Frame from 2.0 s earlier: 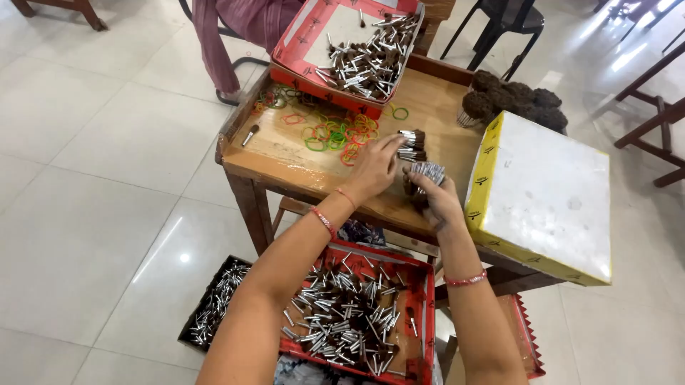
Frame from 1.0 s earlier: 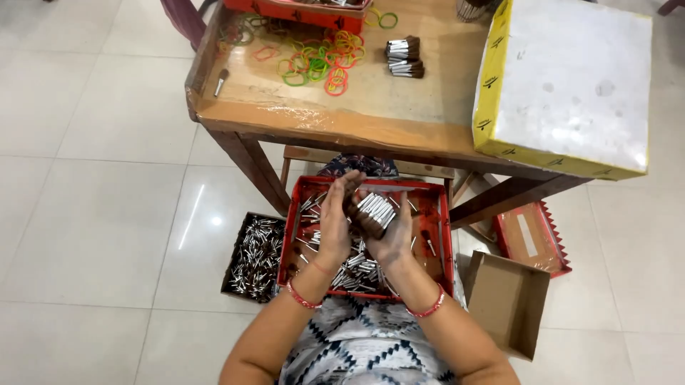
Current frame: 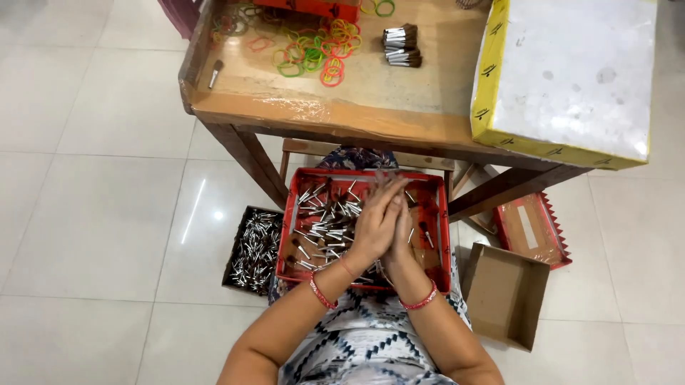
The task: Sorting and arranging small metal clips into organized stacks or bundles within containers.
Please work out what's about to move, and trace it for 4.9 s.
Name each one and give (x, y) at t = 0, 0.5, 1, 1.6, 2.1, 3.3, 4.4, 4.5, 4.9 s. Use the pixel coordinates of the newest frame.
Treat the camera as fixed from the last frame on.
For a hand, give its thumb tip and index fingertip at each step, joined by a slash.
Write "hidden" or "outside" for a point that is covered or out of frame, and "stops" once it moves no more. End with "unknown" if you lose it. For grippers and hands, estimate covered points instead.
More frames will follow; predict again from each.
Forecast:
bundle of silver-ferruled brush heads: hidden hidden hidden hidden hidden (430, 198) hidden hidden (407, 204)
left hand: (395, 190)/(404, 175) (406, 191)/(408, 171) (418, 194)/(420, 171) (426, 189)/(425, 168) (427, 186)/(427, 163) (436, 190)/(437, 167) (426, 191)/(425, 174) (435, 199)/(425, 177) (372, 183)/(380, 169)
right hand: (400, 193)/(389, 172) (418, 187)/(403, 168) (431, 188)/(413, 167) (431, 189)/(415, 174) (427, 185)/(409, 169) (455, 186)/(434, 167) (426, 189)/(402, 167) (431, 192)/(404, 168) (429, 191)/(411, 175)

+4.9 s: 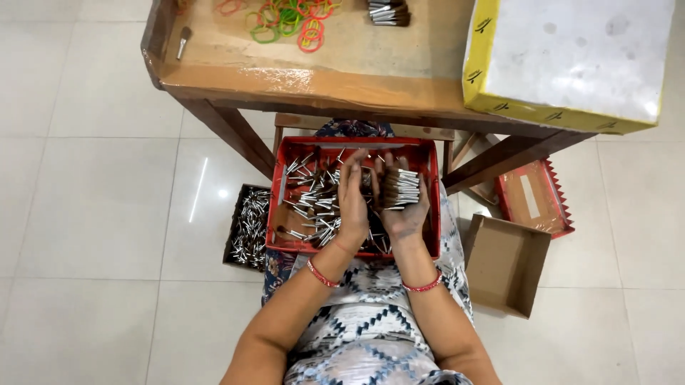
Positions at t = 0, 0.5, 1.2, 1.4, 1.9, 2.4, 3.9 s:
left hand: (360, 167)/(368, 152) (372, 171)/(382, 152) (412, 180)/(415, 159) (417, 175)/(417, 154) (436, 183)/(438, 158) (436, 187)/(437, 161) (393, 166)/(394, 143)
right hand: (421, 174)/(402, 158) (412, 174)/(396, 164) (417, 174)/(405, 153) (426, 170)/(409, 150) (440, 183)/(423, 160) (444, 177)/(426, 155) (397, 161)/(380, 146)

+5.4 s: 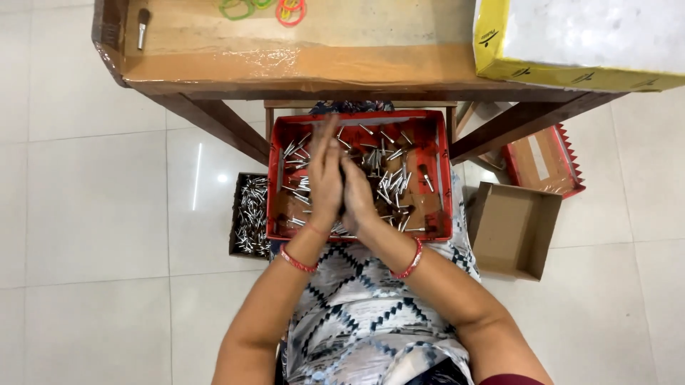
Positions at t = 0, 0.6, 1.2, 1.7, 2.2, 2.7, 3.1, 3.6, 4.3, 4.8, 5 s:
left hand: (343, 147)/(345, 123) (344, 145)/(347, 121) (359, 157)/(362, 133) (376, 151)/(376, 124) (385, 147)/(388, 124) (400, 143)/(401, 116) (390, 133)/(389, 106) (392, 136)/(394, 114) (409, 145)/(410, 120) (411, 142)/(414, 117) (408, 143)/(407, 118)
right hand: (346, 155)/(333, 144) (356, 147)/(338, 134) (376, 137)/(361, 123) (392, 139)/(371, 119) (395, 141)/(375, 122) (410, 138)/(386, 118) (398, 145)/(381, 132) (401, 143)/(386, 129) (407, 142)/(389, 124) (410, 140)/(395, 121) (416, 135)/(396, 115)

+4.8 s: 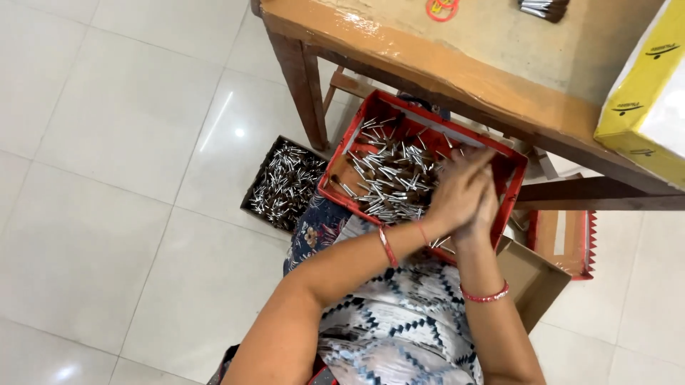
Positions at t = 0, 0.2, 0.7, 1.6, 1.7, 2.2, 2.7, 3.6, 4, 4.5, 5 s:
left hand: (491, 175)/(499, 153) (487, 175)/(492, 151) (484, 167)/(490, 143) (477, 160)/(479, 138) (482, 162)/(487, 139) (474, 161)/(478, 137) (474, 159)/(476, 138) (492, 183)/(502, 162) (479, 164)/(483, 140) (477, 161)/(478, 138) (476, 157)/(478, 135)
right hand: (490, 173)/(475, 150) (497, 171)/(478, 145) (497, 167)/(479, 142) (472, 171)/(457, 155) (495, 164)/(471, 141) (483, 166)/(461, 148) (481, 174)/(460, 164) (495, 173)/(482, 152) (487, 178)/(465, 160) (483, 179)/(467, 166) (479, 177)/(462, 163)

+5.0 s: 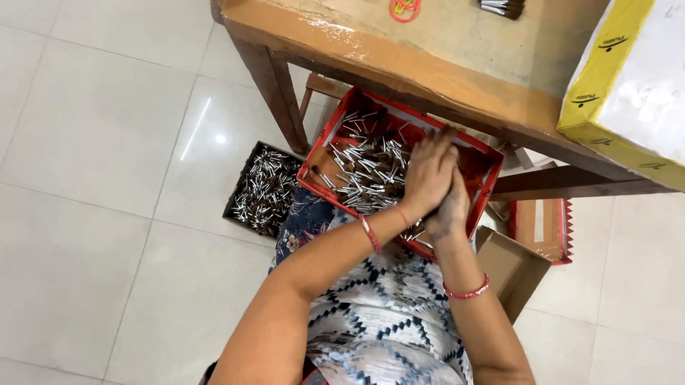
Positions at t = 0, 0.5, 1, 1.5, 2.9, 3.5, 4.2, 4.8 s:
bundle of silver-ferruled brush heads: hidden (435, 192) (437, 187) (410, 201) hidden hidden hidden hidden
red cardboard tray of loose brush heads: (399, 174) (399, 174) (391, 210) (401, 196) stops
left hand: (452, 151)/(454, 128) (447, 160)/(451, 139) (386, 285)/(386, 275) (386, 166)/(403, 152) (451, 186)/(459, 164) (461, 191)/(470, 168) (471, 188)/(475, 165) (467, 190)/(478, 167)
right hand: (458, 169)/(441, 156) (452, 179)/(435, 162) (465, 169)/(447, 155) (427, 183)/(409, 178) (461, 186)/(443, 161) (463, 188)/(450, 167) (475, 187)/(463, 160) (467, 188)/(455, 167)

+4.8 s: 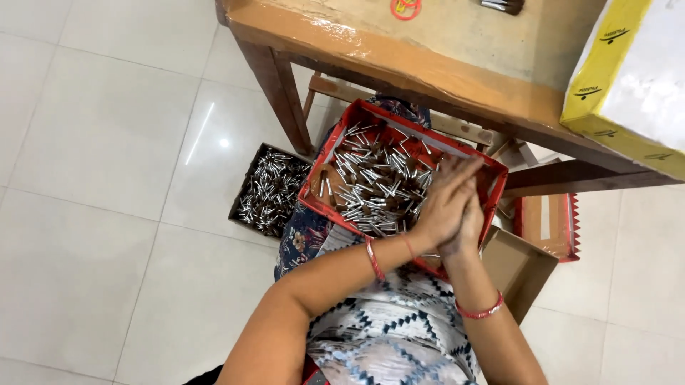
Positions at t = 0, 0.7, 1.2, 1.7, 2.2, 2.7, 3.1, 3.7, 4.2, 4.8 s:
red cardboard tray of loose brush heads: (402, 189) (402, 189) (402, 189) (402, 189) (402, 189) (402, 189) (402, 189) (402, 189) (402, 189) (419, 191)
left hand: (474, 187)/(484, 164) (486, 191)/(488, 165) (476, 189)/(483, 163) (473, 180)/(477, 152) (473, 179)/(477, 152) (441, 177)/(476, 147) (440, 188)/(475, 151) (459, 189)/(479, 164) (464, 187)/(472, 163) (347, 146)/(342, 120)
right hand: (472, 185)/(460, 164) (495, 187)/(476, 159) (488, 183)/(467, 156) (487, 184)/(473, 156) (482, 183)/(460, 165) (475, 196)/(458, 174) (483, 199)/(454, 171) (452, 193)/(438, 173) (457, 185)/(441, 170) (416, 253)/(420, 228)

